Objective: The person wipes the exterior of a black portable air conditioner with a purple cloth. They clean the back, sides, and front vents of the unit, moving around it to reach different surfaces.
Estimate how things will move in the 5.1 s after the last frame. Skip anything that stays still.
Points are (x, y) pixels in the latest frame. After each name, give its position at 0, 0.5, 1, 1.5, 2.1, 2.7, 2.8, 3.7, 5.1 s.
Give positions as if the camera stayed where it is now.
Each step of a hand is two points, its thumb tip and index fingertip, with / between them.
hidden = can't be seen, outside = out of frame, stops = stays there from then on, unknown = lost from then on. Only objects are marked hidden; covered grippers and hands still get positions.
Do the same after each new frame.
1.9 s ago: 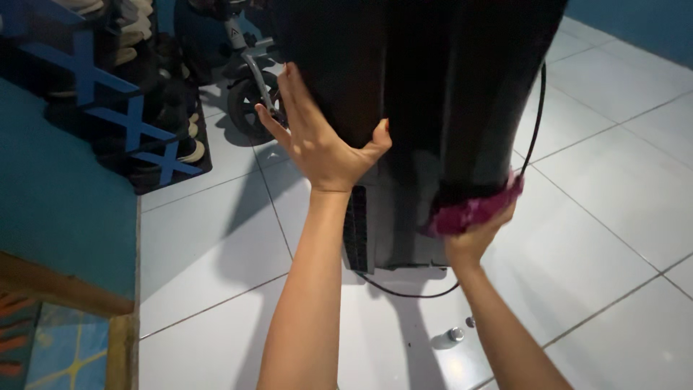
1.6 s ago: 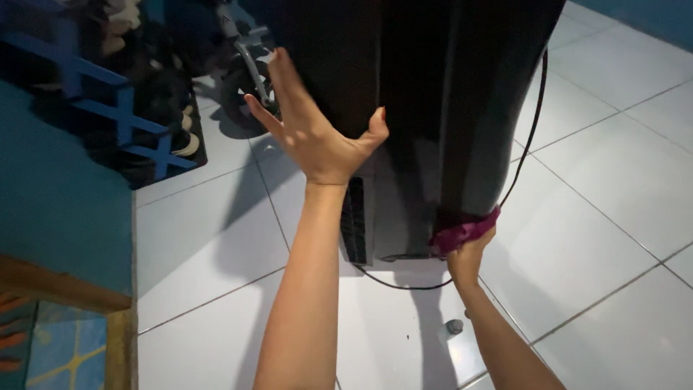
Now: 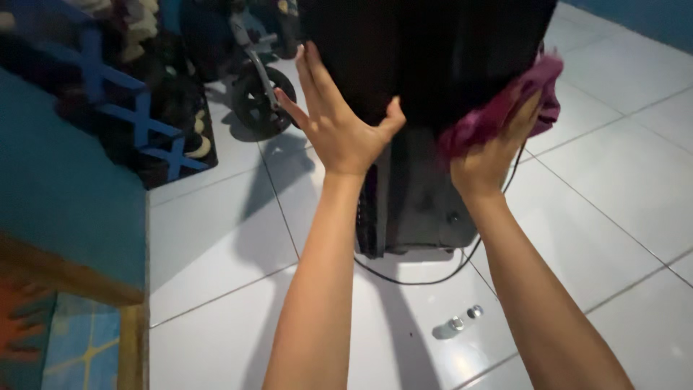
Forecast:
purple cloth: (504, 112) (417, 235) (456, 230) (485, 189) (510, 196) (545, 194) (535, 208) (505, 307) (487, 281)
black portable air conditioner: (424, 103) (427, 110) (429, 108) (435, 102) (452, 87) (456, 109) stops
black power cord with plug: (435, 282) (435, 282) (435, 282) (435, 282) (435, 282) (435, 282) (435, 282) (443, 286) (469, 264)
left hand: (393, 100)/(311, 52) (394, 100)/(310, 51) (396, 96)/(310, 47) (403, 100)/(317, 49) (456, 140)/(407, 81) (347, 232)/(349, 219) (348, 247)/(350, 235) (373, 271)/(379, 254) (460, 267)/(452, 263)
right hand: (464, 118)/(520, 92) (422, 249)/(398, 232) (459, 245)/(443, 235) (486, 205)/(474, 199) (514, 193)/(503, 189) (542, 192)/(541, 186) (542, 207)/(545, 197) (506, 293)/(499, 284) (492, 262)/(489, 257)

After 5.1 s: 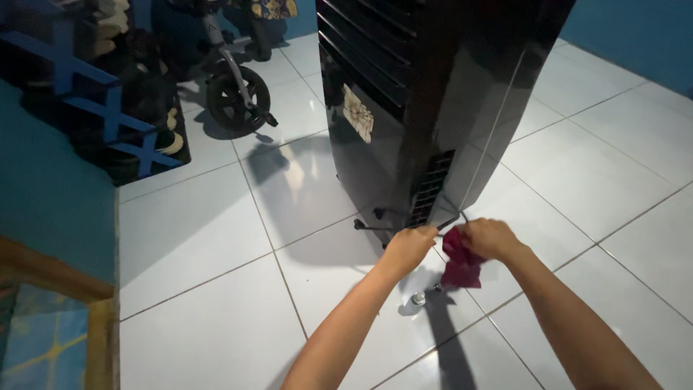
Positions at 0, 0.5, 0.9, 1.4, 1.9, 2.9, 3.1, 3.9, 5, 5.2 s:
purple cloth: (460, 258) (480, 226) (506, 239) (481, 272) (435, 239) (466, 226) (469, 228) (460, 227) (501, 225) (497, 218)
black portable air conditioner: (428, 92) (428, 92) (428, 92) (428, 92) (431, 105) (441, 99) (442, 91) (434, 65) (466, 68) (465, 70)
black power cord with plug: (444, 232) (496, 208) (489, 228) (483, 266) (482, 251) stops
left hand: (437, 243)/(429, 239) (349, 206)/(348, 207) (339, 230)/(338, 228) (343, 224)/(341, 221) (357, 199)/(351, 195) (343, 189)/(339, 183) (337, 152)/(328, 141) (319, 53)/(332, 52) (325, 90)/(332, 86) (320, 104)/(327, 97)
right hand: (465, 240)/(461, 236) (489, 216)/(488, 212) (516, 238)/(517, 231) (476, 256)/(472, 249) (440, 224)/(446, 216) (473, 215)/(481, 192) (479, 216)/(486, 195) (468, 215)/(480, 189) (509, 201)/(519, 197) (504, 200)/(512, 189)

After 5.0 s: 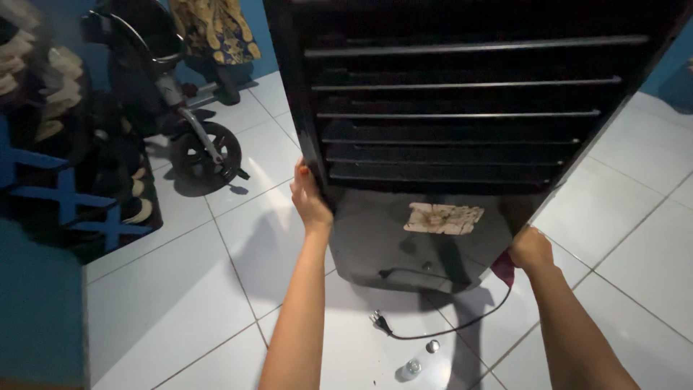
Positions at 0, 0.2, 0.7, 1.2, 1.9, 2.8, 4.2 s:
purple cloth: (505, 268) (499, 260) (492, 247) (556, 158) (494, 206) (537, 183) (420, 203)
black portable air conditioner: (449, 125) (444, 126) (418, 119) (418, 116) (440, 119) (440, 118) (431, 119)
left hand: (303, 170)/(309, 156) (298, 186)/(306, 169) (295, 203)/(304, 183) (295, 197)/(293, 183) (319, 161)/(285, 133) (341, 173)/(280, 136) (334, 174)/(280, 139)
right hand: (509, 243)/(518, 236) (503, 240)/(509, 226) (496, 228)/(498, 217) (583, 156)/(592, 145) (438, 213)/(434, 187) (487, 187)/(487, 174) (365, 215)/(359, 194)

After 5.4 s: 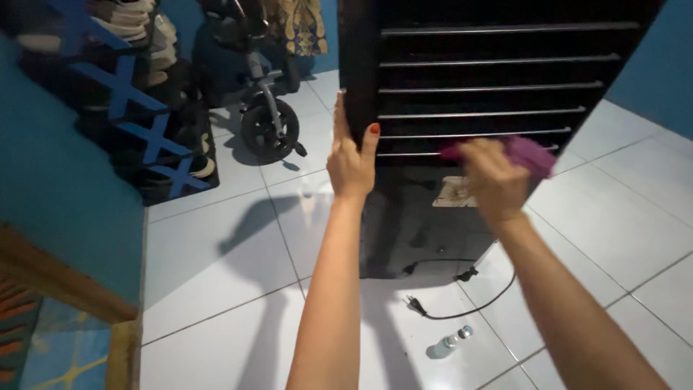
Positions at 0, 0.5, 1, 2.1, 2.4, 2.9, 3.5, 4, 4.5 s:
purple cloth: (511, 155) (495, 157) (520, 163) (545, 178) (474, 180) (517, 175) (514, 183) (439, 174) (500, 167)
right hand: (474, 152)/(465, 147) (453, 158)/(443, 148) (486, 168)/(476, 155) (482, 169)/(492, 159) (405, 180)/(415, 159) (448, 194)/(456, 161) (444, 180)/(463, 161) (401, 192)/(389, 163) (472, 180)/(464, 166)

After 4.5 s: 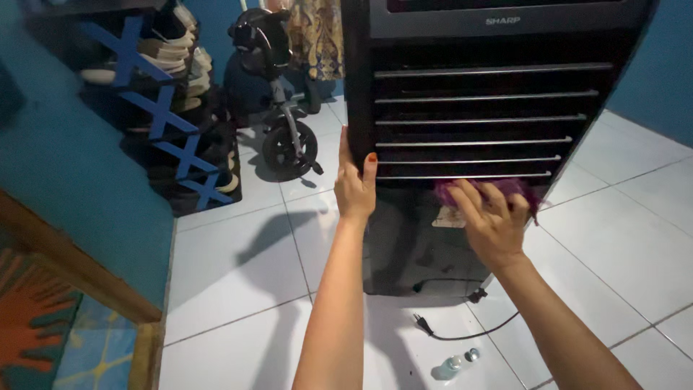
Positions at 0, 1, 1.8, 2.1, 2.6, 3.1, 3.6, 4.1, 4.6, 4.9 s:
purple cloth: (489, 193) (412, 195) (486, 193) (492, 191) (512, 189) (412, 189) (509, 193) (546, 184) (492, 170) (431, 165)
right hand: (464, 204)/(456, 191) (376, 211)/(384, 182) (448, 190)/(463, 184) (460, 191)/(470, 187) (487, 189)/(491, 189) (384, 190)/(387, 178) (490, 195)/(490, 182) (552, 203)/(550, 195) (464, 182)/(477, 157) (395, 175)/(402, 156)

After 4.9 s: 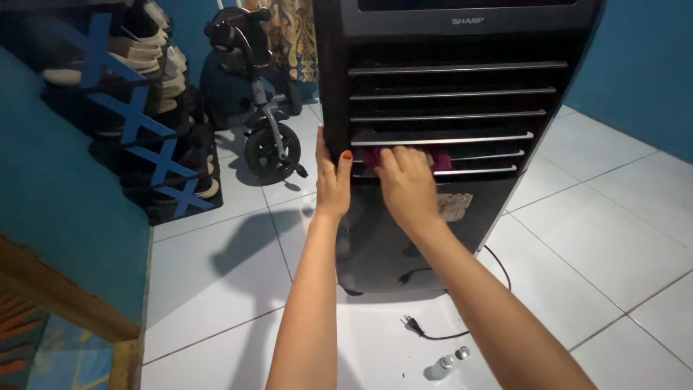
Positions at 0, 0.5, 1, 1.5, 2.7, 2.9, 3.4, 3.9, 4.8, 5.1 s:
purple cloth: (412, 159) (486, 159) (434, 154) (387, 157) (384, 167) (440, 162) (503, 157) (480, 147) (400, 146) (478, 143)
left hand: (347, 152)/(318, 127) (347, 155)/(318, 130) (340, 156)/(317, 129) (343, 156)/(317, 130) (357, 140)/(314, 90) (359, 138)/(313, 90) (366, 137)/(317, 92) (366, 139)/(313, 91) (361, 136)/(311, 91) (359, 137)/(310, 93)
right hand: (377, 170)/(383, 152) (475, 159)/(474, 147) (413, 161)/(413, 154) (374, 169)/(363, 152) (387, 172)/(383, 161) (427, 168)/(429, 162) (511, 177)/(502, 162) (462, 153)/(467, 137) (400, 151)/(393, 139) (473, 151)/(468, 139)

